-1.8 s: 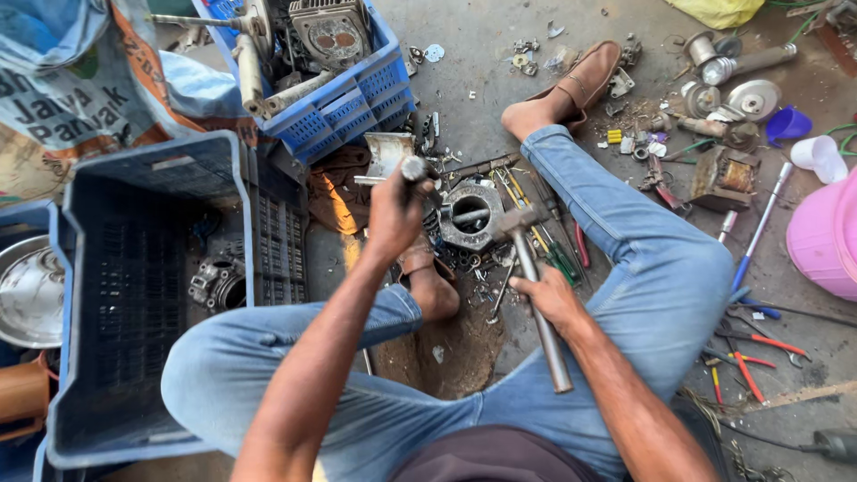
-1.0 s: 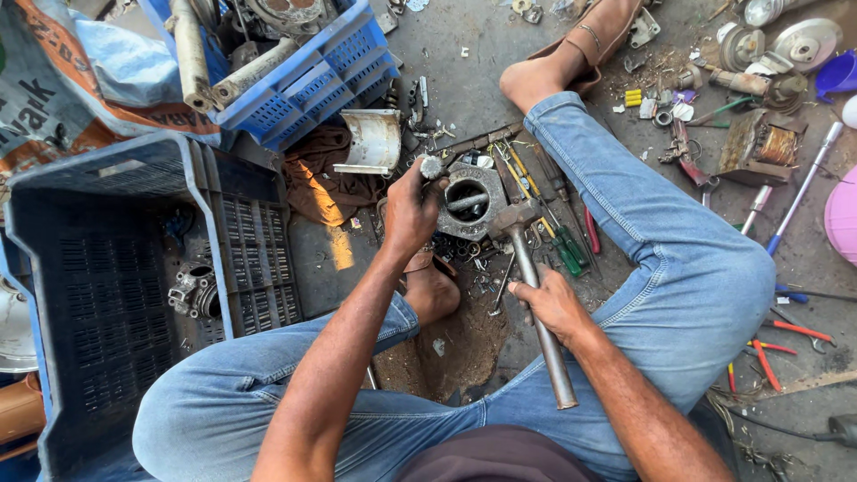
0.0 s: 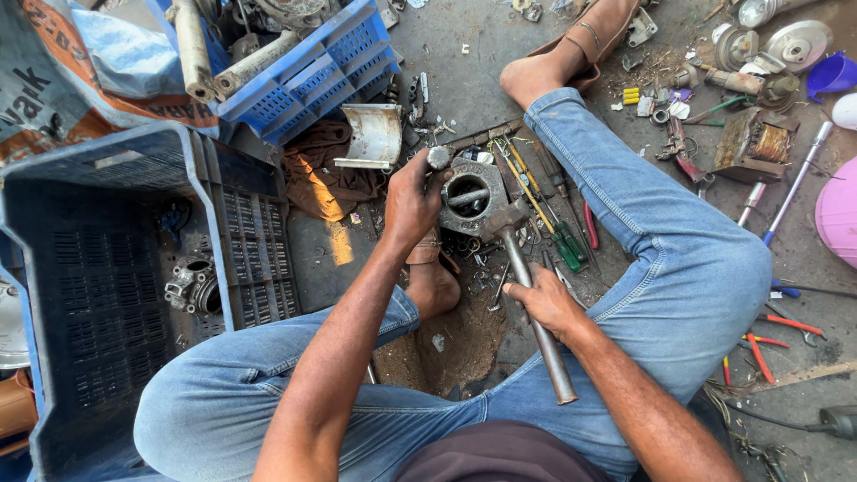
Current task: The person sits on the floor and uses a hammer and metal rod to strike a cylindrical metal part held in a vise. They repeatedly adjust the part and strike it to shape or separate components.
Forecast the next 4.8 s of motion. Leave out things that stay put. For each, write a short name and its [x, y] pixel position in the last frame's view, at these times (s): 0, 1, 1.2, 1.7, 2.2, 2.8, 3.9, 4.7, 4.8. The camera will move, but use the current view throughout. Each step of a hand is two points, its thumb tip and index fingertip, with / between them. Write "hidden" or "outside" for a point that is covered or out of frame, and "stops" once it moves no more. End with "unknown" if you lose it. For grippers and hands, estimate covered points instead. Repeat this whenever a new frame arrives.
steel-handled hammer: [530, 292] [527, 296] [527, 293] [564, 355] [554, 409] [555, 370] [494, 221] [484, 238] [511, 207]
left hand: [449, 172]/[440, 161] [457, 177]/[447, 157] [450, 174]/[441, 156] [451, 166]/[442, 148] [448, 173]/[440, 152] [444, 164]/[433, 146] [442, 176]/[442, 154] [429, 177]/[431, 138] [425, 179]/[425, 147]
right hand: [506, 289]/[515, 285] [504, 292]/[515, 283] [504, 293]/[516, 285] [532, 354]/[538, 337] [519, 410]/[528, 375] [519, 376]/[529, 342] [474, 213]/[490, 216] [462, 228]/[478, 225] [486, 235]/[500, 241]

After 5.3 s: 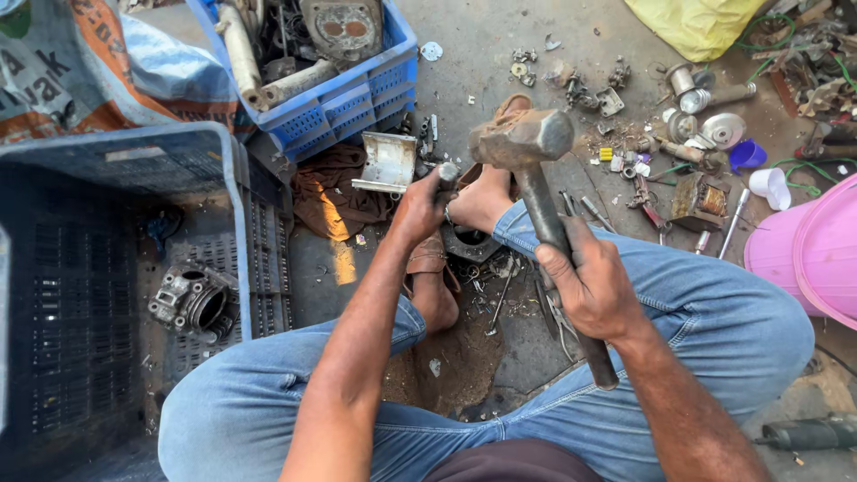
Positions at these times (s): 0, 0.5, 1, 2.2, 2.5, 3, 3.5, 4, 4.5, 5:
steel-handled hammer: [552, 234] [516, 229] [516, 232] [556, 267] [558, 275] [579, 233] [535, 229] [535, 239] [551, 334] [549, 341]
steel chisel rod: [442, 183] [439, 186] [437, 193] [436, 172] [441, 180] [449, 189] [440, 179] [431, 172] [384, 224] [399, 231]
left hand: [452, 194]/[451, 170] [452, 194]/[450, 166] [452, 197]/[456, 170] [448, 179]/[444, 162] [454, 188]/[448, 160] [455, 195]/[457, 167] [446, 188]/[452, 161] [447, 174]/[439, 157] [432, 215]/[431, 201] [441, 220]/[434, 212]
right hand: [541, 247]/[549, 242] [494, 213]/[509, 216] [492, 223]/[513, 211] [548, 270]/[556, 283] [550, 275]/[559, 289] [578, 237]/[567, 237] [521, 219]/[540, 219] [530, 240]/[529, 248] [543, 322]/[547, 342] [540, 327]/[538, 335]

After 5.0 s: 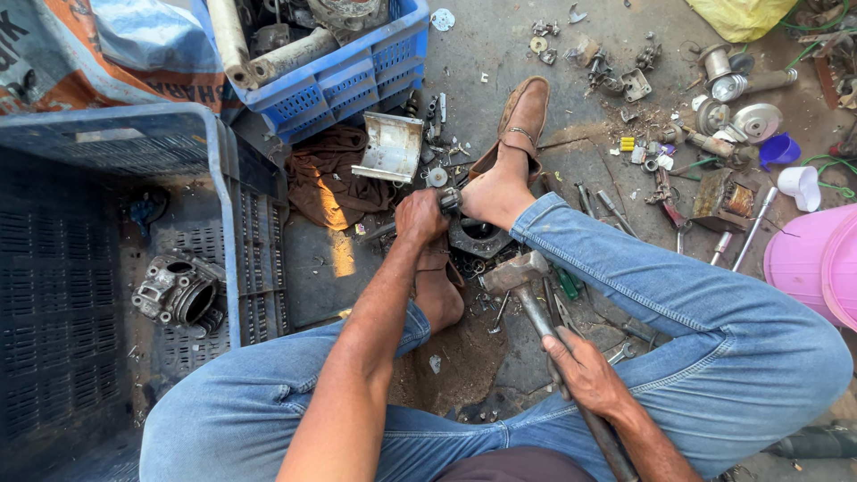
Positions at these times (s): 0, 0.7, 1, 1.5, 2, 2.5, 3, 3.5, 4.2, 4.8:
steel-handled hammer: [556, 351] [559, 356] [562, 360] [565, 356] [590, 303] [560, 306] [526, 276] [559, 324] [556, 312] [595, 216]
steel chisel rod: [399, 224] [432, 170] [441, 159] [450, 175] [472, 204] [473, 226] [440, 185] [415, 164] [439, 172] [455, 186]
left hand: [444, 213]/[437, 204] [456, 163]/[446, 169] [465, 137]/[459, 169] [485, 165]/[455, 184] [508, 194]/[487, 189] [494, 200]/[485, 180] [471, 168]/[465, 166] [452, 147]/[436, 165] [470, 161]/[456, 177] [481, 175]/[473, 181]
right hand: [548, 338]/[544, 342] [554, 342]/[555, 363] [554, 346]/[551, 363] [560, 343]/[556, 361] [596, 307]/[591, 315] [557, 259]/[568, 254] [521, 246]/[535, 253] [560, 308]/[558, 328] [555, 301]/[550, 320] [595, 254]/[584, 246]

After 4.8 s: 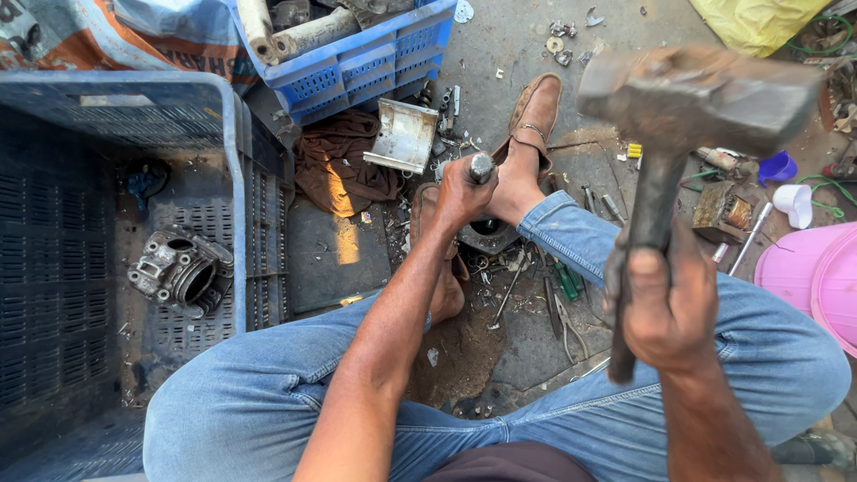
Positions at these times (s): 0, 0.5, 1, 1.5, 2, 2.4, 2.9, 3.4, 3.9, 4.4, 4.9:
steel-handled hammer: [651, 214] [589, 224] [579, 316] [548, 335] [535, 353] stops
steel chisel rod: [477, 177] [470, 173] [460, 155] [508, 312] [544, 262] [565, 260] [586, 285] [506, 314] stops
small metal part with bracket: [460, 196] [460, 196] [460, 196] [460, 196] [460, 196] [462, 177] [464, 152] [510, 142] [550, 145] [576, 139] [616, 163]
red-handled pliers: hidden hidden hidden hidden hidden hidden hidden hidden hidden [569, 299] [618, 286]
left hand: [496, 168]/[486, 173] [488, 164]/[480, 164] [485, 155]/[472, 159] [508, 255]/[510, 264] [496, 234]/[492, 226] [456, 211]/[456, 185] [463, 152]/[456, 130] [503, 128]/[513, 122] [526, 121]/[543, 120] [577, 153]/[592, 125] [615, 181]/[630, 144]
right hand: [623, 254]/[609, 246] [558, 227]/[578, 224] [546, 297]/[552, 310] [529, 310]/[525, 316] [500, 294]/[500, 294] [533, 299]/[546, 297] [554, 298]/[570, 296] [588, 240]/[591, 246] [597, 243]/[593, 246] [605, 288]/[599, 291] [600, 347]/[594, 316]

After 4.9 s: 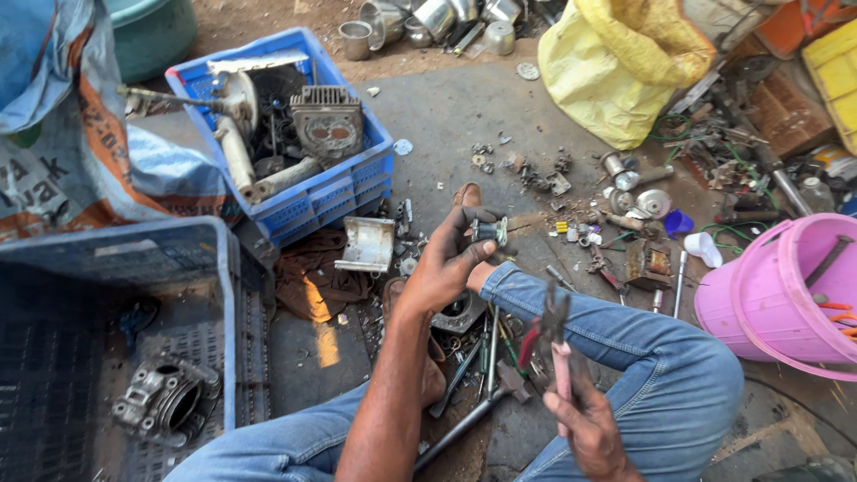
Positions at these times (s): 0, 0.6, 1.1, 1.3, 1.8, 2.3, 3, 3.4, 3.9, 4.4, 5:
small metal part with bracket: [489, 233] [497, 236] [520, 258] [521, 254] [556, 278] [560, 279] [551, 255] [556, 259] [572, 272] [551, 281] [544, 309]
red-handled pliers: [552, 335] [559, 318] [573, 288] [578, 288] [592, 301] [597, 302] [622, 294] [592, 338] [592, 341] [575, 350] [566, 361]
left hand: [495, 245]/[498, 221] [491, 241]/[507, 225] [515, 242]/[529, 235] [536, 263]/[533, 240] [566, 304]/[553, 251] [572, 306]/[558, 246] [540, 257]/[556, 236] [553, 279]/[556, 237] [563, 286]/[569, 243] [582, 317]/[568, 255] [573, 293]/[552, 306]
right hand: [552, 392]/[543, 368] [564, 364]/[555, 351] [568, 326]/[570, 300] [567, 320]/[578, 300] [596, 325]/[609, 285] [604, 330]/[613, 291] [623, 337]/[638, 281] [587, 392]/[567, 349] [580, 378]/[576, 348] [556, 376]/[557, 352] [557, 397]/[562, 343]

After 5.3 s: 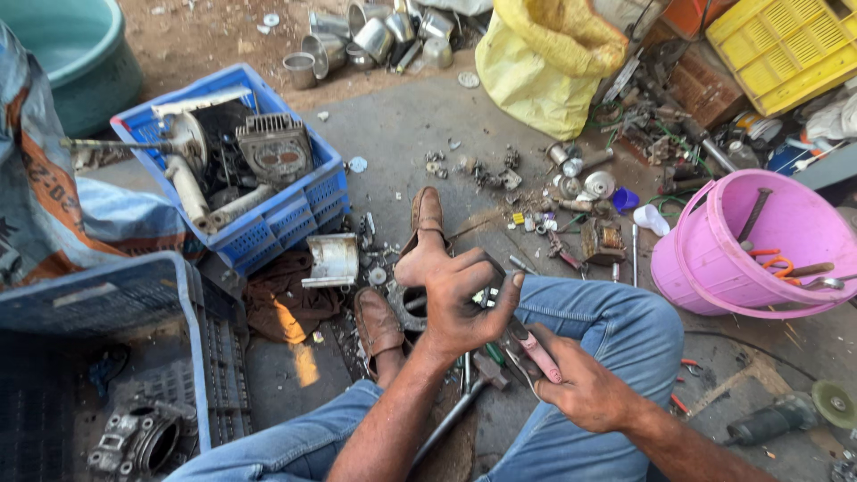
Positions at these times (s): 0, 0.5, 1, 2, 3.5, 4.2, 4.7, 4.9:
small metal part with bracket: [485, 296] [478, 233] [436, 223] hidden hidden hidden hidden hidden
red-handled pliers: [530, 345] [524, 335] [493, 350] hidden hidden hidden hidden hidden
curved aluminium casing piece: [331, 260] [331, 260] [331, 260] [331, 260] [331, 260] [352, 266] stops
left hand: [519, 276]/[498, 290] [482, 251]/[479, 215] [448, 251]/[441, 206] [402, 315]/[403, 299] [390, 314]/[395, 294] [392, 308]/[397, 303] [392, 309]/[399, 301] [395, 304]/[398, 292]
right hand: [535, 386]/[523, 343] [536, 382]/[498, 344] [489, 375]/[483, 364] [506, 350]/[525, 336] [493, 354]/[507, 340] [493, 356]/[508, 345] [493, 356]/[507, 340] [494, 357]/[507, 348]

